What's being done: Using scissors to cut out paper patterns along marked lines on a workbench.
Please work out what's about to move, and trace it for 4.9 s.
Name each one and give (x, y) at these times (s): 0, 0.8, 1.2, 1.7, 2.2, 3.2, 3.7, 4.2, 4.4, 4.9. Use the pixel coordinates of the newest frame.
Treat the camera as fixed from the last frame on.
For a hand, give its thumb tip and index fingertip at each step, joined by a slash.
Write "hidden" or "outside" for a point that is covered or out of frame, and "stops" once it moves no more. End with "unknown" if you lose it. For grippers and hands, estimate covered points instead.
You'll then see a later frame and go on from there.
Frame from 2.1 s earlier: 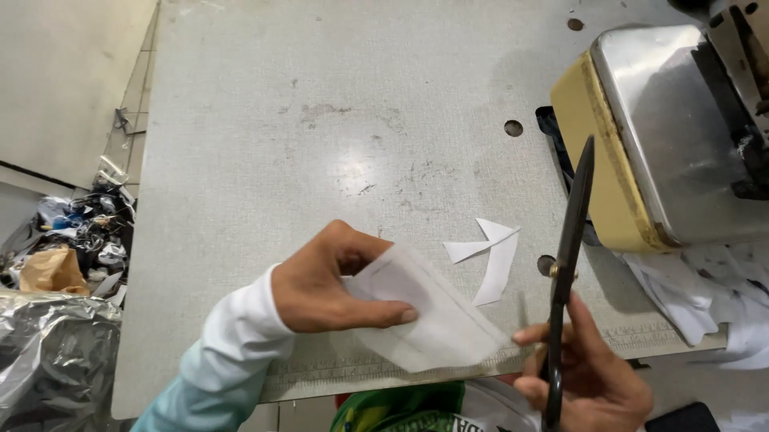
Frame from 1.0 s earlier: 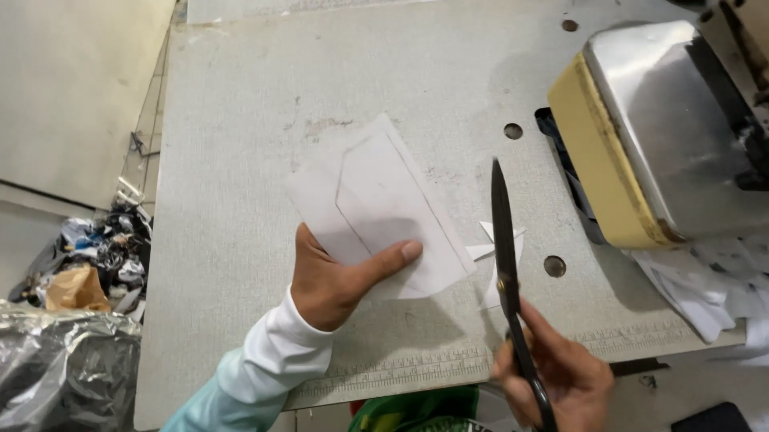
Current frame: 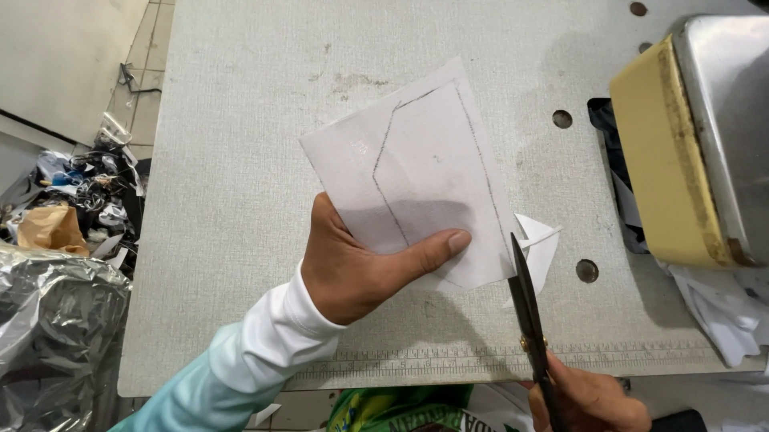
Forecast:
large black scissors: (533, 340) (535, 343) (534, 342) (537, 342) (536, 344) (535, 351) (532, 350) stops
white paper with drawn pattern outline: (417, 174) (420, 176) (420, 175) (420, 175) (420, 177) (424, 181) (429, 197) (430, 198) (438, 208) (441, 211)
left hand: (461, 241)/(437, 194) (461, 242)/(438, 202) (462, 243)/(439, 199) (462, 243)/(438, 193) (462, 245)/(441, 190) (465, 250)/(441, 199) (470, 262)/(447, 210) (473, 267)/(449, 208) (478, 276)/(455, 208) (480, 280)/(460, 209)
right hand: (525, 388)/(547, 344) (530, 388)/(550, 350) (527, 397)/(553, 349) (530, 396)/(552, 349) (533, 399)/(548, 352) (545, 421)/(535, 361) (555, 414)/(541, 358) (559, 392)/(514, 381) (550, 426)/(545, 355) (551, 431)/(537, 356)

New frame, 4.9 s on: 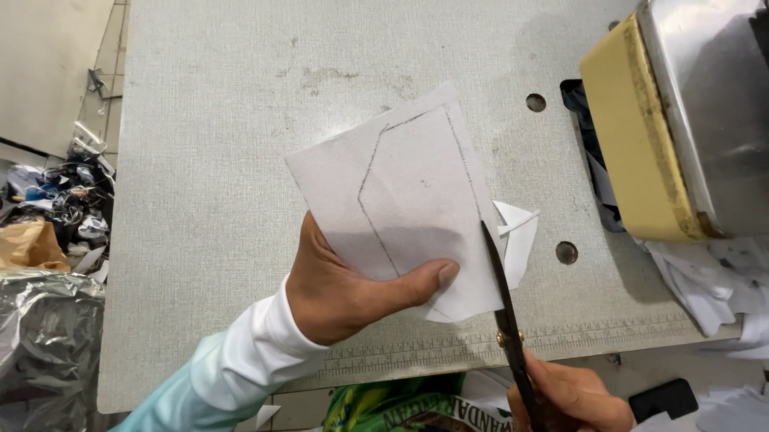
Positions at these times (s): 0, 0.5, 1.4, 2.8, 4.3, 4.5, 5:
large black scissors: (511, 337) (507, 332) (511, 330) (511, 322) (514, 315) (514, 316) (523, 303)
white paper with drawn pattern outline: (407, 204) (411, 211) (423, 221) (433, 241) (443, 258) (444, 258) (458, 278)
left hand: (449, 271)/(427, 200) (453, 277)/(431, 204) (460, 288)/(446, 214) (465, 303)/(454, 228) (472, 316)/(465, 243) (471, 317)/(465, 241) (476, 331)/(478, 251)
right hand: (536, 413)/(520, 341) (521, 419)/(516, 338) (527, 406)/(524, 335) (506, 414)/(521, 329) (500, 410)/(520, 329) (500, 409)/(523, 327) (504, 399)/(534, 320)

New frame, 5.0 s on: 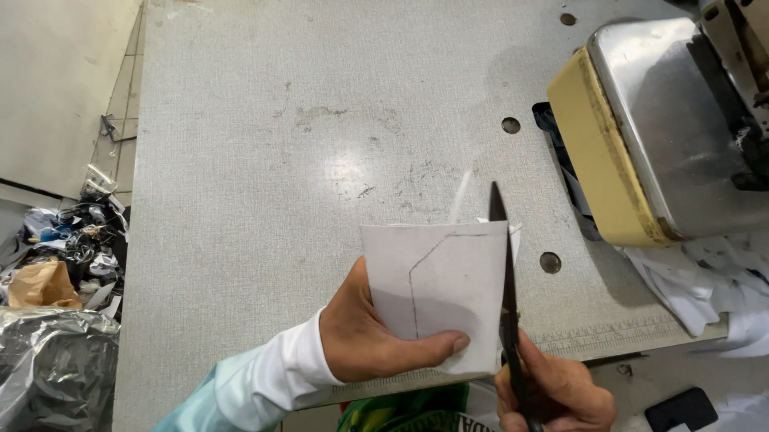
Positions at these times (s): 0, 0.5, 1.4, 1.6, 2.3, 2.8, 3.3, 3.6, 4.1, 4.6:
large black scissors: (509, 313) (533, 333) (506, 342) (505, 347) (513, 348) stops
white paper with drawn pattern outline: (440, 292) (402, 253) (396, 219) (398, 212) (403, 226) (407, 226) stops
left hand: (458, 339)/(457, 266) (413, 254)/(404, 251) (380, 225)/(383, 207) (392, 232)/(388, 208) (408, 257)/(396, 223) (414, 263)/(401, 227) stops
right hand: (498, 408)/(520, 329) outside/(550, 345) (527, 428)/(527, 356) outside/(524, 361) outside/(536, 359) outside/(533, 360) outside/(537, 357) outside/(539, 357) outside/(536, 358) outside/(530, 362)

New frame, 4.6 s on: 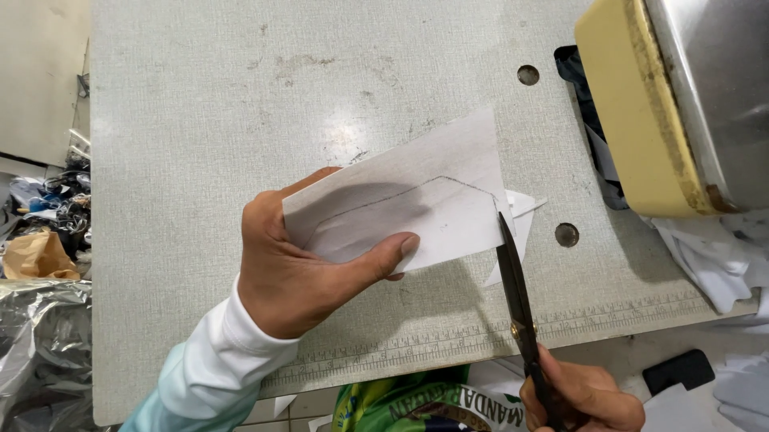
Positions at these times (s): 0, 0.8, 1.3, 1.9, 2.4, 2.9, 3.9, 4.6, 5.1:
large black scissors: (523, 328) (517, 328) (517, 327) (516, 322) (517, 308) (485, 286) (495, 330) (495, 331) (490, 341)
white paper with drawn pattern outline: (404, 199) (398, 211) (401, 214) (410, 221) (424, 225) (401, 192) (378, 204) (376, 204) (366, 210)
left hand: (415, 248)/(395, 205) (411, 253)/(383, 192) (412, 258)/(386, 187) (421, 275)/(401, 205) (418, 273)/(384, 209) (434, 239)/(421, 176) (415, 240)/(397, 200) (414, 242)/(396, 200) (405, 249)/(390, 207)
right hand: (521, 420)/(538, 341) (513, 427)/(540, 342) (515, 414)/(536, 340) (517, 410)/(537, 332) (502, 397)/(541, 322) (466, 381)/(508, 312) (533, 415)/(522, 341) (523, 416)/(518, 341) (526, 415)/(514, 345)

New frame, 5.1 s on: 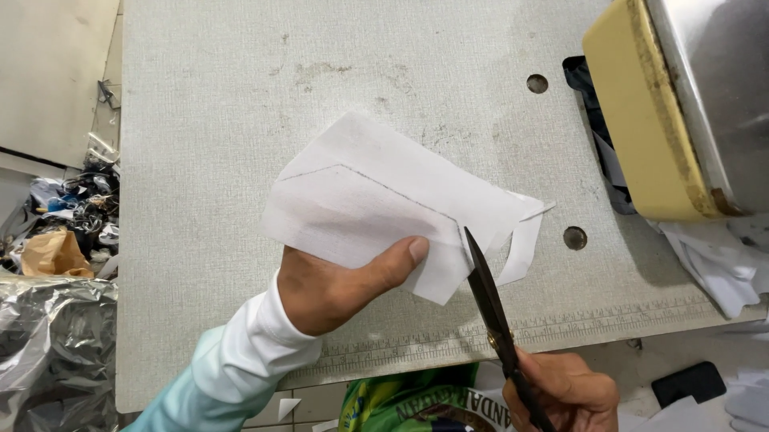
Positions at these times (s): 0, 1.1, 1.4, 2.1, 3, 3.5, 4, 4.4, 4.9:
white paper with drawn pattern outline: (384, 208) (391, 205) (392, 207) (396, 210) (391, 211) (393, 220) (402, 214) (389, 208) (398, 216)
left hand: (421, 245)/(406, 206) (431, 249)/(412, 201) (435, 249)/(410, 207) (437, 249)/(416, 215) (434, 252)/(413, 219) (438, 268)/(426, 228) (441, 257)/(428, 211) (427, 242)/(412, 215) (433, 251)/(426, 226)
right hand: (535, 410)/(523, 343) (526, 394)/(528, 339) (536, 382)/(517, 364) (529, 387)/(529, 340) (513, 415)/(525, 347) (528, 403)/(521, 340) (503, 411)/(526, 336) (552, 420)/(529, 349) (540, 399)/(520, 345)

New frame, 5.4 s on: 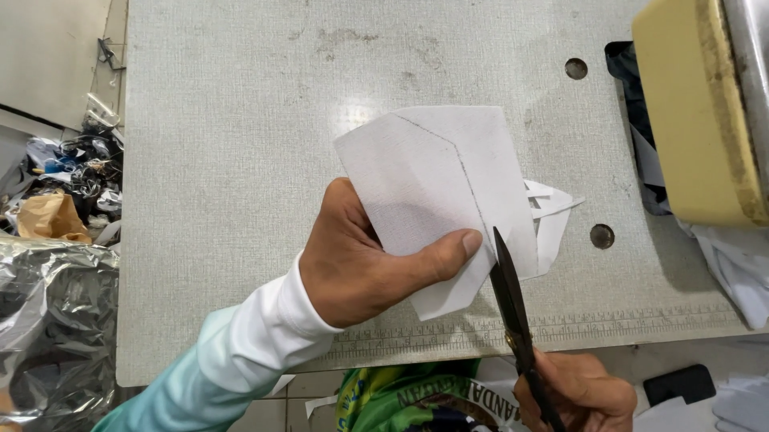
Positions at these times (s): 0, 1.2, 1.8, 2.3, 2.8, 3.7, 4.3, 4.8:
large black scissors: (519, 338) (520, 343) (514, 341) (512, 339) (509, 332) (505, 321) (513, 313) (525, 301)
white paper with drawn pattern outline: (435, 202) (433, 211) (435, 212) (438, 217) (442, 223) (446, 227) (452, 250) (432, 193)
left hand: (472, 240)/(457, 226) (474, 251)/(454, 215) (476, 255)/(461, 214) (480, 259)/(463, 222) (483, 265)/(469, 237) (490, 277)/(475, 244) (495, 292)/(488, 251) (465, 235)/(476, 210)
right hand: (542, 373)/(529, 376) (547, 379)/(541, 401) (539, 403)/(533, 347) (543, 424)/(527, 346) (523, 412)/(524, 343) (503, 414)/(526, 333) (515, 415)/(529, 324) (524, 402)/(547, 316)

